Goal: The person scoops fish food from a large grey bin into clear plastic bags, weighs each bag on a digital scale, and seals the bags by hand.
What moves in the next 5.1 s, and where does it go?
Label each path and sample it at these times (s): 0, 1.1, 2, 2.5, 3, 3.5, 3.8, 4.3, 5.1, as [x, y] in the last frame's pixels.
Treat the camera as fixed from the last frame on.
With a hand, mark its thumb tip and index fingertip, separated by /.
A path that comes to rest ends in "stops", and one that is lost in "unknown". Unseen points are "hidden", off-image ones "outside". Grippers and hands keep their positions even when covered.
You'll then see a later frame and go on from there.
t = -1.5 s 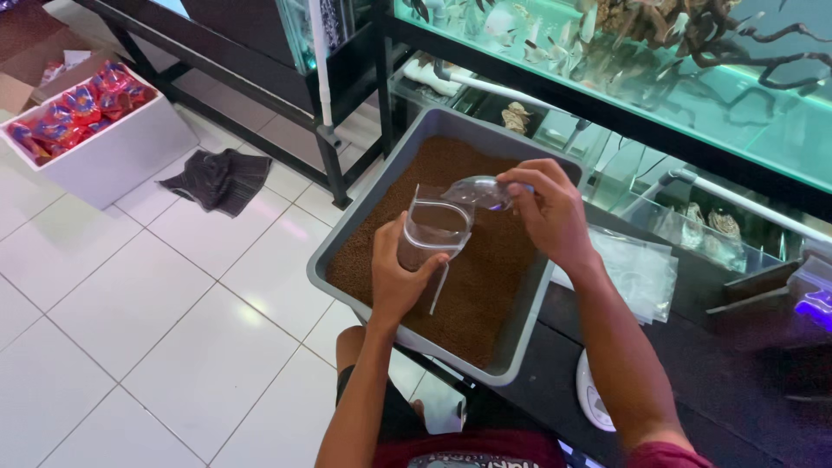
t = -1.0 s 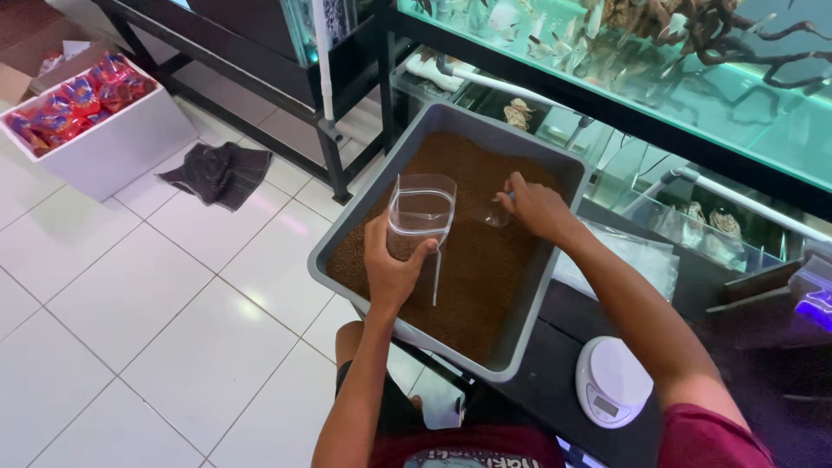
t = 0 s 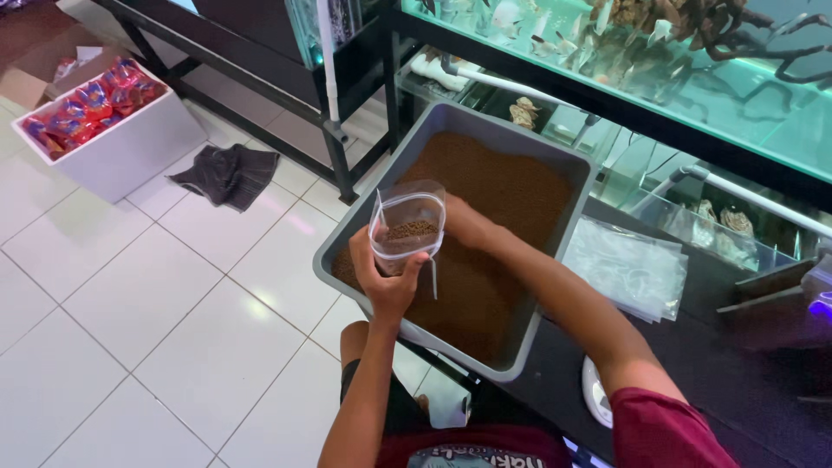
clear zip bag of fish pellets: [407, 237] [415, 259] [380, 238] [407, 233] [411, 235] [414, 236] [415, 237] [416, 235] [427, 234]
cut plastic bottle scoop with blue cap: hidden hidden [466, 280] [472, 282] [496, 252] [450, 193] [483, 191] [469, 246] [477, 282]
left hand: [432, 256]/[379, 222] [435, 286]/[391, 247] [402, 256]/[351, 214] [422, 250]/[386, 215] [427, 255]/[386, 209] [429, 253]/[387, 206] [427, 256]/[385, 208] [430, 252]/[379, 201] [445, 262]/[391, 200]
right hand: [444, 216]/[440, 198] [435, 260]/[424, 258] [470, 276]/[469, 271] [467, 284]/[481, 288] [502, 218]/[499, 239] [467, 162]/[471, 181] [509, 201]/[501, 182] [476, 245]/[480, 239] [468, 277]/[476, 286]

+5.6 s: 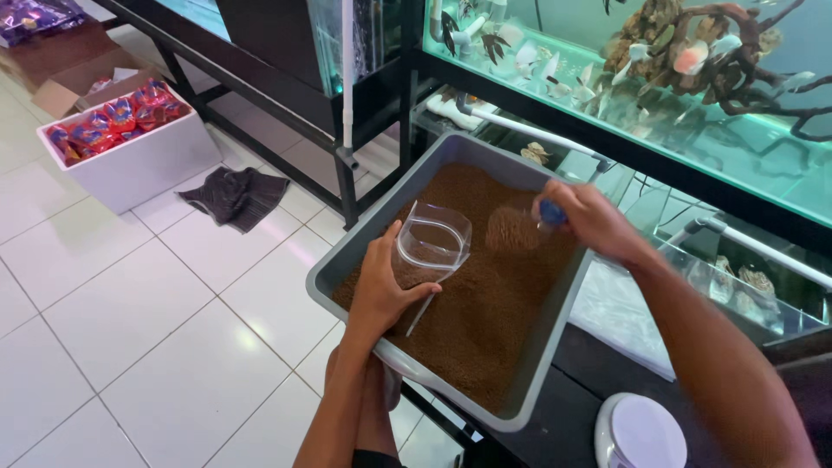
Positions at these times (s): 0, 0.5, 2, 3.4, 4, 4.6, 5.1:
clear zip bag of fish pellets: [429, 254] [426, 256] [427, 256] [432, 257] [607, 272] outside outside
cut plastic bottle scoop with blue cap: [521, 226] [453, 226] [502, 196] hidden hidden [498, 312] [498, 312]
left hand: [445, 287]/[397, 218] [443, 285]/[395, 217] [443, 289]/[401, 221] [442, 293]/[405, 232] [617, 330]/[552, 215] outside/[829, 397] outside/[758, 459]
right hand: [550, 179]/[534, 213] [464, 217]/[470, 205] [531, 156]/[522, 191] [464, 305]/[464, 268] [570, 314]/[593, 273] outside outside

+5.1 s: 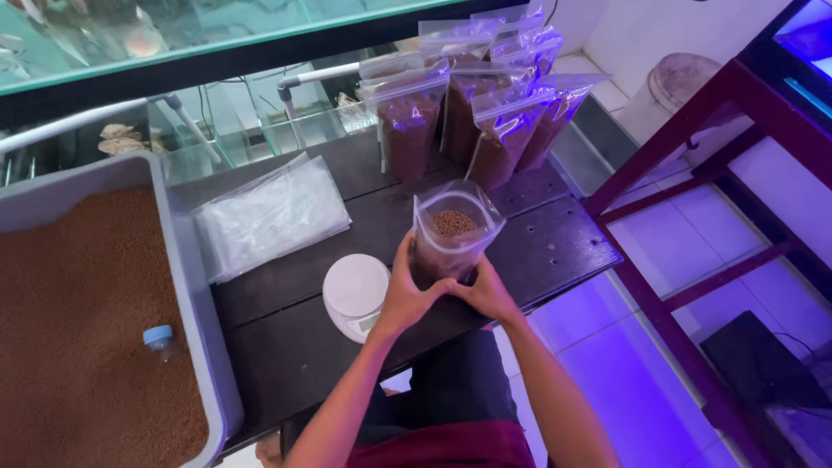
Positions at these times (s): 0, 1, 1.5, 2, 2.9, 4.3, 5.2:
clear zip bag of fish pellets: [451, 235] [440, 221] [439, 221] [439, 221] [441, 222] [408, 212] [372, 250]
left hand: [459, 283]/[414, 228] [442, 269]/[408, 216] [347, 264]/[325, 239] [340, 262]/[327, 242] [427, 257]/[417, 216] [392, 261]/[371, 216] [278, 287]/[297, 268]
right hand: [441, 286]/[456, 247] [437, 269]/[462, 225] [393, 338]/[386, 336] [379, 338]/[384, 335] [428, 276]/[450, 230] [398, 281]/[421, 229] [421, 239]/[409, 229]

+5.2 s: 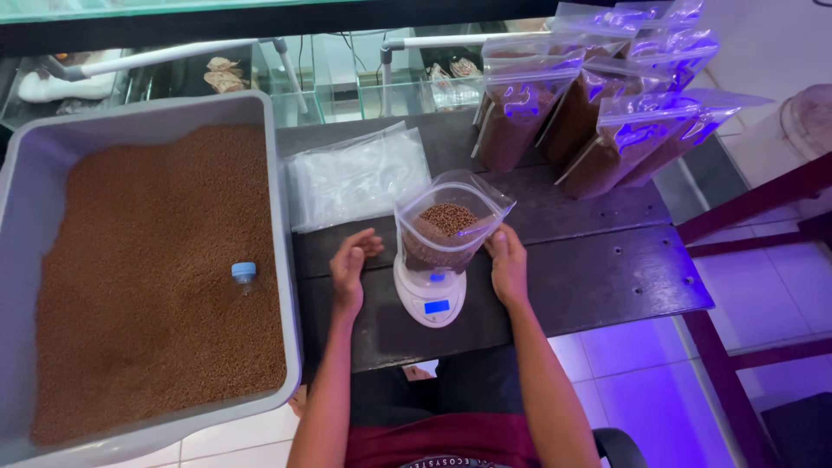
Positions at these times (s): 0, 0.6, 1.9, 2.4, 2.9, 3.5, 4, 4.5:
clear zip bag of fish pellets: [446, 230] [447, 228] [155, 192] [97, 299] [121, 289] stops
cut plastic bottle scoop with blue cap: [244, 279] [244, 279] hidden [252, 282] [234, 272] [248, 283] [225, 268] [131, 172]
left hand: [356, 247]/[373, 232] [388, 256]/[390, 238] [235, 274]/outside [139, 329]/[1, 306] [155, 327]/[31, 290] [152, 323]/[18, 288] [155, 323]/[20, 286] [160, 322]/[28, 285]
right hand: [498, 230]/[488, 218] [486, 239]/[472, 234] [246, 283]/[240, 227] [272, 289]/[264, 267] [243, 283]/[258, 262] [254, 295]/[276, 280] [219, 229]/[242, 238] [139, 106]/[147, 127]

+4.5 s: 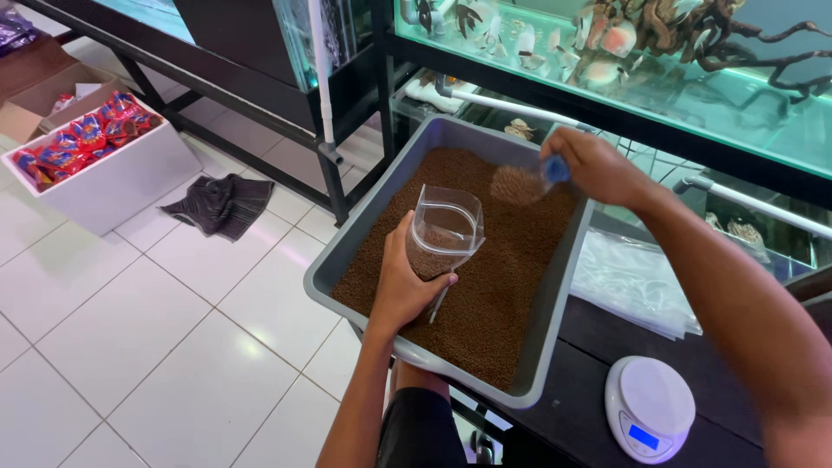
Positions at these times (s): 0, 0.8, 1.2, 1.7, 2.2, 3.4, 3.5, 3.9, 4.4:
cut plastic bottle scoop with blue cap: [525, 182] [506, 163] [482, 320] [503, 268] [489, 181] [492, 303] [496, 282] [514, 188] [469, 196]
right hand: [554, 146]/[541, 159] [518, 165]/[522, 148] [459, 330]/[476, 328] [501, 234]/[507, 259] [509, 142]/[502, 160] [465, 293]/[480, 306] [481, 263]/[488, 281] [536, 134]/[526, 170] [484, 208]/[486, 190]

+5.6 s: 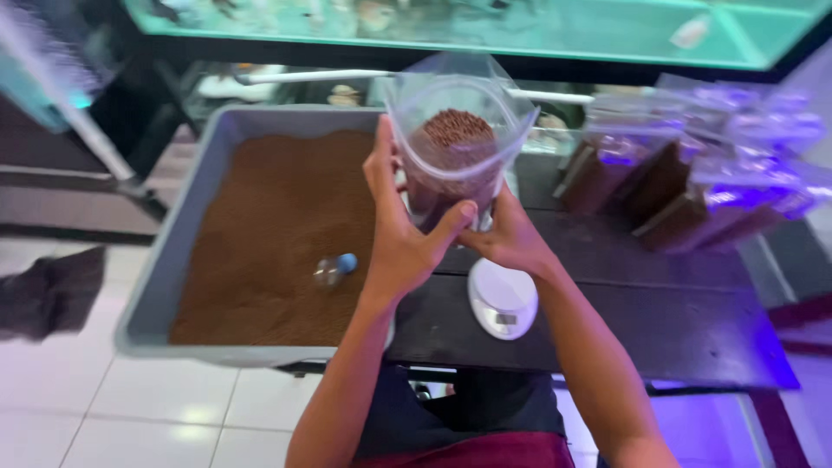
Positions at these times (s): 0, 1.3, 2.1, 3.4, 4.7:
clear zip bag of fish pellets: [452, 149] [524, 254] stops
left hand: [475, 208]/[380, 118] [424, 252]/[447, 246] [431, 250]/[451, 246] stops
right hand: [450, 233]/[464, 171] [561, 261]/[552, 250] [548, 267]/[539, 265] stops

